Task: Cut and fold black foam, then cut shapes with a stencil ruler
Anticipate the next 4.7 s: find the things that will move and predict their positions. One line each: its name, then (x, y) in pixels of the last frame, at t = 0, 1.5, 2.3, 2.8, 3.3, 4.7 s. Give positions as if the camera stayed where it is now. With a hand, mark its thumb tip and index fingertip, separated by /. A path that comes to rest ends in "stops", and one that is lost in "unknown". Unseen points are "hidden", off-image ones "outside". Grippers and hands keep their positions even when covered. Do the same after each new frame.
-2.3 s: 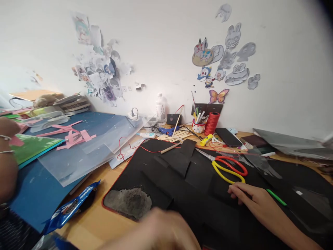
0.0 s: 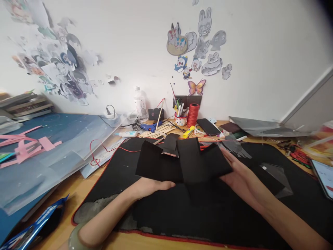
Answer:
black foam box cutout: (185, 165) (191, 183) (194, 185) (195, 184) (193, 182) (196, 185)
left hand: (174, 183)/(174, 176) (184, 202)/(182, 169) (186, 201)/(184, 164) (186, 200)/(184, 164) (183, 201)/(185, 164) (190, 195)/(179, 150)
right hand: (228, 159)/(216, 147) (205, 166)/(200, 161) stops

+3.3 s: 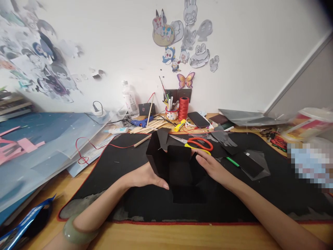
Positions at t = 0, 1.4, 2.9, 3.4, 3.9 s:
left hand: (170, 189)/(174, 155) (177, 183)/(167, 142) (169, 176)/(168, 148) (171, 177)/(168, 149) unknown
right hand: (195, 155)/(188, 151) (193, 155)/(189, 151) (198, 201)/(193, 149) (195, 181)/(193, 149) (195, 181)/(192, 148)

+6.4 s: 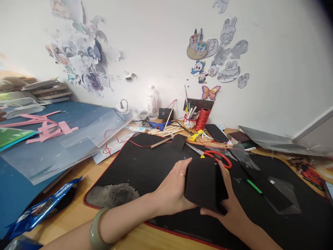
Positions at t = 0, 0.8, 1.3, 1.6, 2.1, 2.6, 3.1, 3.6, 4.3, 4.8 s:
black foam box cutout: (204, 184) (203, 182) (204, 183) (195, 179) (196, 180) (198, 181) (203, 182) stops
left hand: (200, 208)/(195, 158) (199, 204)/(191, 162) (199, 204)/(191, 162) (198, 203)/(193, 171) (197, 203)/(199, 179) (196, 200)/(188, 162) (205, 204)/(203, 169) (200, 186)/(200, 167) (196, 178)/(194, 164) (200, 182)/(197, 166)
right hand: (198, 201)/(218, 161) (228, 193)/(224, 162) (205, 153)/(198, 152) (203, 151)/(195, 151) (199, 150)/(195, 155) (216, 168)/(201, 166) (214, 168)/(200, 165) (218, 201)/(223, 201) (224, 211)/(215, 213) (224, 211)/(213, 215)

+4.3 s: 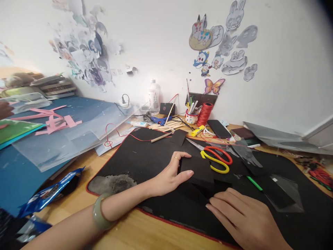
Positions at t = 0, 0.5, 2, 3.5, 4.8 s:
left hand: (192, 171)/(192, 158) (196, 176)/(194, 160) (197, 199)/(191, 154) (200, 202)/(192, 153) (200, 206)/(197, 159)
right hand: (219, 204)/(210, 206) (218, 204)/(208, 208) (207, 187)/(203, 176) (195, 180)/(192, 178) (196, 178)/(199, 179)

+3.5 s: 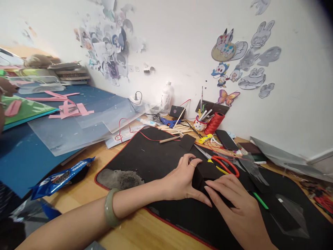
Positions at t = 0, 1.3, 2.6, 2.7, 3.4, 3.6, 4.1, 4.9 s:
black foam box cutout: (209, 179) (209, 183) (210, 190) (209, 188) (208, 186) (208, 186) (208, 186) (202, 196)
left hand: (213, 212)/(204, 160) (212, 216)/(210, 168) (210, 222)/(208, 182) (207, 224)/(214, 187) (205, 221)/(215, 196) (205, 226)/(217, 197) (209, 202)/(196, 164) (196, 175)/(206, 173)
right hand: (209, 189)/(206, 186) (210, 187)/(213, 189) (216, 209)/(217, 207) (217, 209)/(218, 207) (216, 210)/(217, 210) (217, 209)/(218, 211) (217, 206)/(217, 210) (222, 189)/(211, 173)

